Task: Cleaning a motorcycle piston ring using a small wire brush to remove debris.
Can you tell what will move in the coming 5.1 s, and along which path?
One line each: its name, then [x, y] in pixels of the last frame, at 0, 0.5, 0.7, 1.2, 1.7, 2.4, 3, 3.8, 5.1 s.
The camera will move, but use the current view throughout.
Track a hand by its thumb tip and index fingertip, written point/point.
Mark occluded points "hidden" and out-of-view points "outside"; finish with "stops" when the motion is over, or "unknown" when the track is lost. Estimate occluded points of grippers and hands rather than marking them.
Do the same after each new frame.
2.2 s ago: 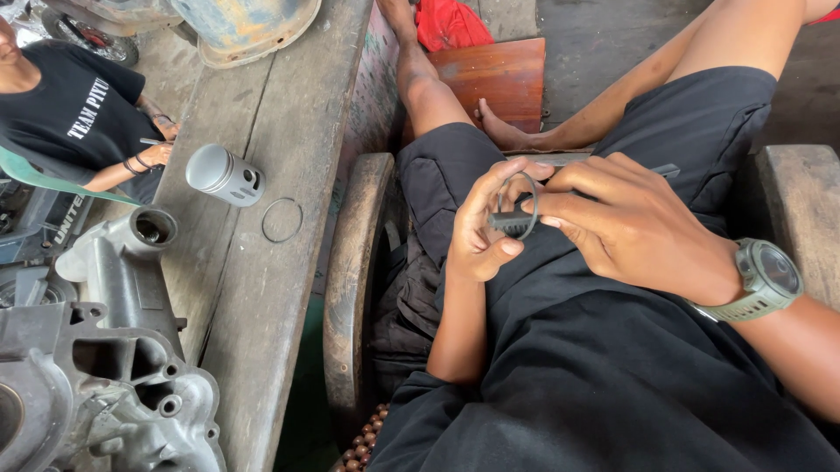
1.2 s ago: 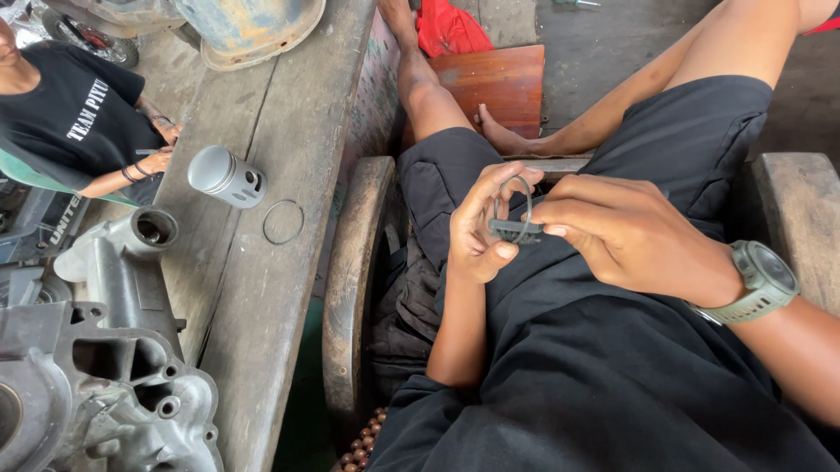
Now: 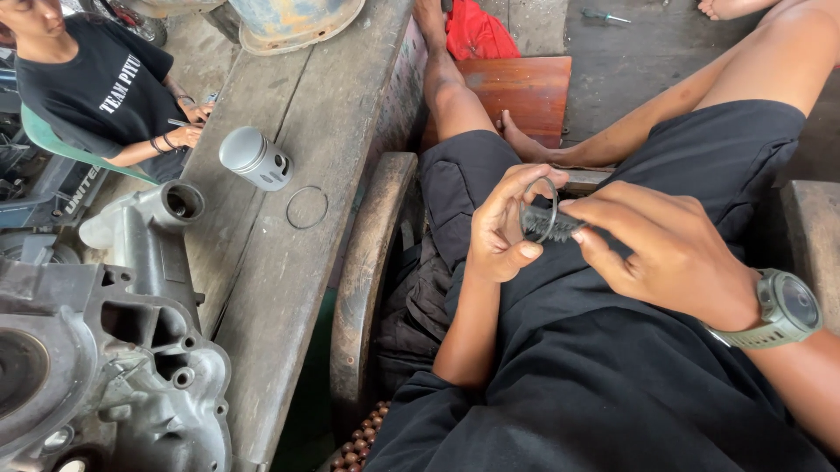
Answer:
metal piston ring: [538, 210] [539, 211] [545, 216] [547, 214] [554, 214] [559, 208] [566, 207] stops
small gray wire brush: [560, 224] [558, 226] [565, 214] [560, 217] [564, 204] [569, 198] [573, 189] stops
left hand: [534, 247]/[543, 168] [536, 250]/[543, 172] [542, 255]/[550, 176] [546, 253]/[552, 173] [552, 253]/[556, 174] [571, 244]/[551, 172] [582, 249]/[554, 175] [582, 242]/[541, 180] [590, 234]/[539, 189]
right hand: [579, 229]/[569, 207] [576, 233]/[569, 213] [586, 223]/[579, 204] [580, 226]/[575, 208] [586, 219]/[589, 207] [595, 220]/[588, 206] [600, 210]/[579, 189] [597, 212]/[588, 184] [593, 209]/[579, 184]

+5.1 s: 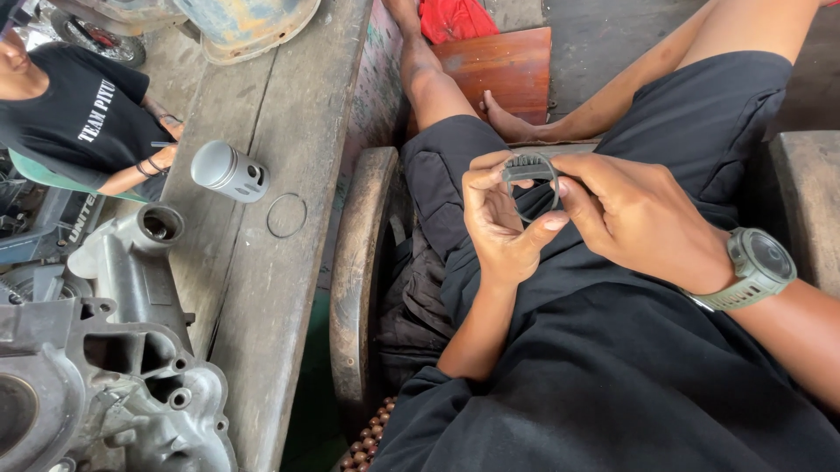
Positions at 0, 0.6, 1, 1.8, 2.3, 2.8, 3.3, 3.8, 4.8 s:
right hand: [564, 188]/[548, 165] [563, 192]/[563, 175] [558, 197]/[562, 171] [564, 189]/[562, 168] [566, 181]/[565, 160] [561, 184]/[556, 166] stops

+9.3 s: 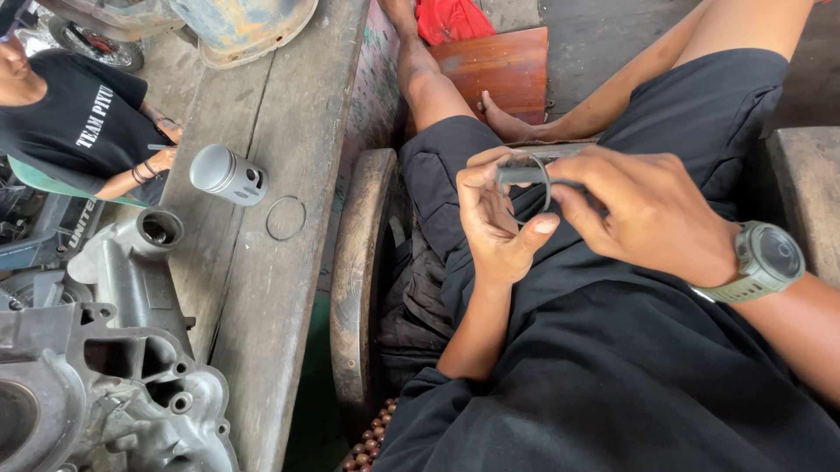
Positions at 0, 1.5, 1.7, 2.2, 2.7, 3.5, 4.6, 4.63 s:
metal piston ring: [526, 190] [523, 193] [523, 195] [522, 195] [521, 200] [518, 207] [525, 198] [523, 194]
small gray wire brush: [533, 174] [518, 199] [525, 189] [522, 193] [524, 195] [524, 193] stops
left hand: [551, 220]/[502, 173] [539, 228]/[511, 159] [541, 232]/[512, 163] [538, 235]/[513, 163] [535, 243]/[514, 164] [531, 252]/[511, 169] [539, 244]/[517, 163] [539, 241]/[517, 160]
right hand: [560, 187]/[558, 172] [550, 209]/[543, 195] [556, 195]/[553, 184] [554, 199]/[549, 190] [554, 198]/[547, 191] [555, 194]/[549, 186] [553, 189]/[549, 182] [554, 184]/[549, 178]

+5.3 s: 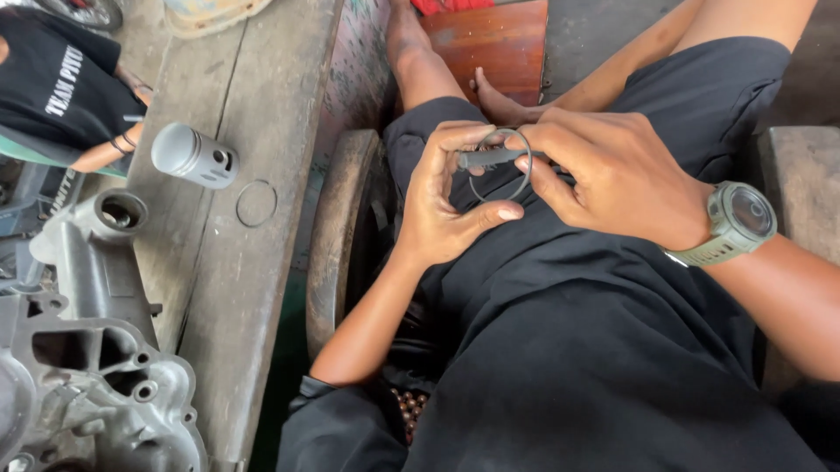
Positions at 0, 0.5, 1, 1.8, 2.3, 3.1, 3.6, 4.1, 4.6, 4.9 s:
metal piston ring: [500, 165] [489, 182] [486, 190] [474, 188] [467, 190] [462, 188] stops
small gray wire brush: [497, 156] [489, 171] [484, 177] [486, 176] [482, 171] [471, 179] [479, 172] [482, 163] stops
left hand: [518, 208]/[490, 136] [507, 220]/[479, 148] [507, 226]/[479, 154] [495, 228]/[472, 156] [486, 224]/[461, 153] [469, 215]/[465, 152] [471, 210]/[467, 152] [480, 214]/[458, 150] [472, 219]/[452, 149] [477, 222]/[454, 151]
right hand: [528, 153]/[522, 143] [515, 169]/[511, 161] [514, 173]/[516, 171] [510, 179]/[505, 167] [512, 178]/[503, 165] [505, 181]/[499, 175] [514, 170]/[505, 166] [520, 166]/[511, 156] [533, 156]/[509, 152] [532, 157]/[510, 152]

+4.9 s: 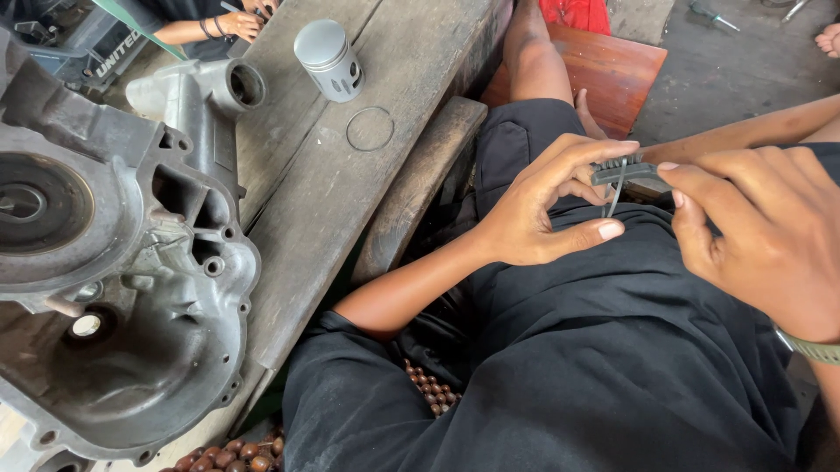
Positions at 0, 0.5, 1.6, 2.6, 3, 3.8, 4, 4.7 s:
small gray wire brush: [634, 170] [630, 168] [620, 174] [620, 169] [624, 172] [615, 193] [619, 180] [616, 180]
left hand: [618, 224]/[631, 148] [616, 220]/[617, 145] [614, 214]/[616, 148] [614, 212]/[616, 140] [615, 227]/[619, 148] stops
right hand: [689, 183]/[669, 171] [679, 190]/[664, 175] [674, 192]/[654, 177] [672, 198]/[658, 173] [675, 194]/[661, 169] [665, 209]/[654, 187] [675, 201]/[660, 180] [660, 209]/[649, 180]

